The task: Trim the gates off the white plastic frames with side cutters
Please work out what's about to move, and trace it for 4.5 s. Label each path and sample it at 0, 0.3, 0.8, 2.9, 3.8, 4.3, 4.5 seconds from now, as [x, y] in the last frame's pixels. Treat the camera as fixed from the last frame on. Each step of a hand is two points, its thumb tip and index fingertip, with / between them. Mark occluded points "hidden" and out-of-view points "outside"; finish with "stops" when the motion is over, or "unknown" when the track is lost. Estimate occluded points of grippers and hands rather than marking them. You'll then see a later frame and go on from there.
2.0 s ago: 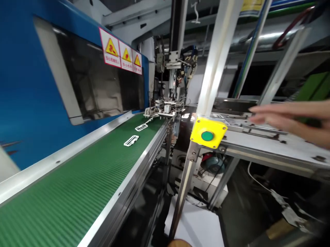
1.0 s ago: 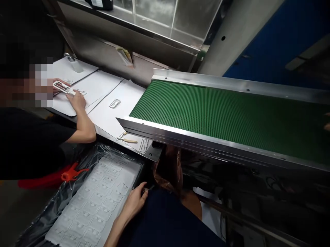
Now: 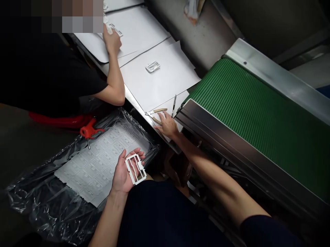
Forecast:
white plastic frame: [136, 169] [132, 170] [145, 171] hidden hidden hidden [218, 236]
side cutters with cream handles: [155, 115] [155, 117] [166, 139] outside outside outside outside
left hand: [128, 151]/[139, 149] [124, 154]/[134, 150] [140, 153]/[149, 151] unknown
right hand: [155, 126]/[157, 116] [156, 125]/[157, 111] [168, 144]/[165, 141] outside unknown

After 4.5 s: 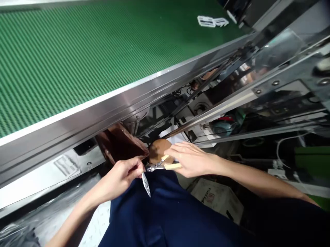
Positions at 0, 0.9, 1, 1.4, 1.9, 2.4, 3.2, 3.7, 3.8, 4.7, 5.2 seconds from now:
white plastic frame: [146, 184] [150, 187] [150, 187] [147, 183] [141, 171] [143, 167] [145, 165] [143, 153] [146, 151] [146, 152] [143, 151]
side cutters with cream handles: [162, 165] [161, 168] [162, 168] [163, 160] [160, 153] [159, 150] [161, 144] [157, 144] [159, 143] stops
left hand: [144, 166]/[140, 173] [147, 172]/[145, 179] [147, 172]/[146, 179] [146, 168]/[146, 172] [133, 153]/[150, 153] [135, 149]/[154, 160] [139, 146]/[155, 151] [132, 139]/[144, 136] [127, 142]/[133, 145] [135, 143]/[143, 141] [137, 146]/[140, 141]
right hand: [171, 166]/[167, 157] [173, 167]/[169, 160] [173, 166]/[169, 160] [171, 161]/[173, 157] [166, 156]/[163, 149] [165, 152]/[162, 145] [166, 146]/[167, 143] [152, 158]/[155, 153] [154, 157]/[157, 151] [153, 159]/[156, 152] [154, 157]/[155, 152]

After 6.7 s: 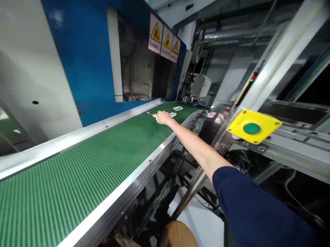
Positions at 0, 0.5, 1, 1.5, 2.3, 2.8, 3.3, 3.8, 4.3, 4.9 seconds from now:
side cutters with cream handles: [153, 115] [152, 139] [150, 178] outside outside outside outside outside outside outside

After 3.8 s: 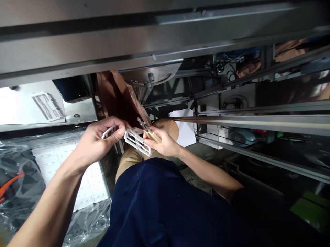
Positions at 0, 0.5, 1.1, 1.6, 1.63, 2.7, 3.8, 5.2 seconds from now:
white plastic frame: [108, 132] [119, 169] [115, 183] [120, 179] [119, 179] [99, 183] [99, 176] [103, 165]
white plastic frame: [138, 142] [144, 183] [138, 205] [139, 204] [138, 205] [110, 170] [108, 161] [113, 150]
side cutters with cream handles: [149, 132] [150, 169] [162, 171] [165, 170] [165, 171] [154, 147] [158, 127] [141, 141]
left hand: [129, 130]/[126, 134] [140, 165]/[137, 169] [140, 181]/[131, 190] [137, 180]/[133, 188] [137, 180]/[133, 188] [105, 144]/[132, 138] [98, 135]/[125, 129] [95, 127]/[119, 118]
right hand: [145, 142]/[146, 140] [149, 176]/[147, 167] [176, 177]/[167, 163] [183, 176]/[173, 161] [184, 175]/[174, 161] [161, 156]/[160, 143] [151, 142]/[157, 143] [123, 161]/[134, 150]

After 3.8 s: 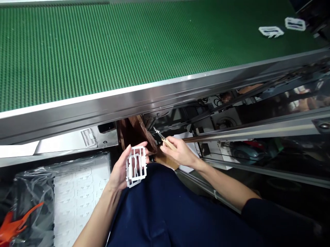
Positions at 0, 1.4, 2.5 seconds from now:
white plastic frame: [133, 172] [133, 167] [129, 147]
white plastic frame: [138, 163] [140, 156] [132, 144]
side cutters with cream handles: [165, 140] [156, 149] [138, 147]
left hand: [133, 147]/[146, 143] [131, 143]/[142, 138] [125, 130]/[132, 132]
right hand: [162, 149]/[165, 150] [147, 160]/[152, 156] [131, 153]/[138, 145]

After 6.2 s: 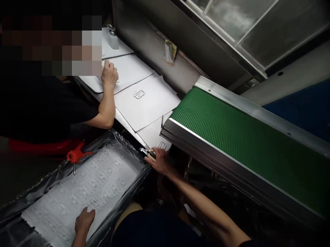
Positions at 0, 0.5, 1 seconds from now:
white plastic frame: hidden [111, 191] [119, 185]
side cutters with cream handles: [148, 153] [143, 135] [144, 135]
left hand: [94, 205]/[89, 206] [109, 194]/[107, 190] [117, 186]/[114, 183]
right hand: [146, 158]/[151, 150] [141, 140]/[147, 129] [148, 166]/[147, 160]

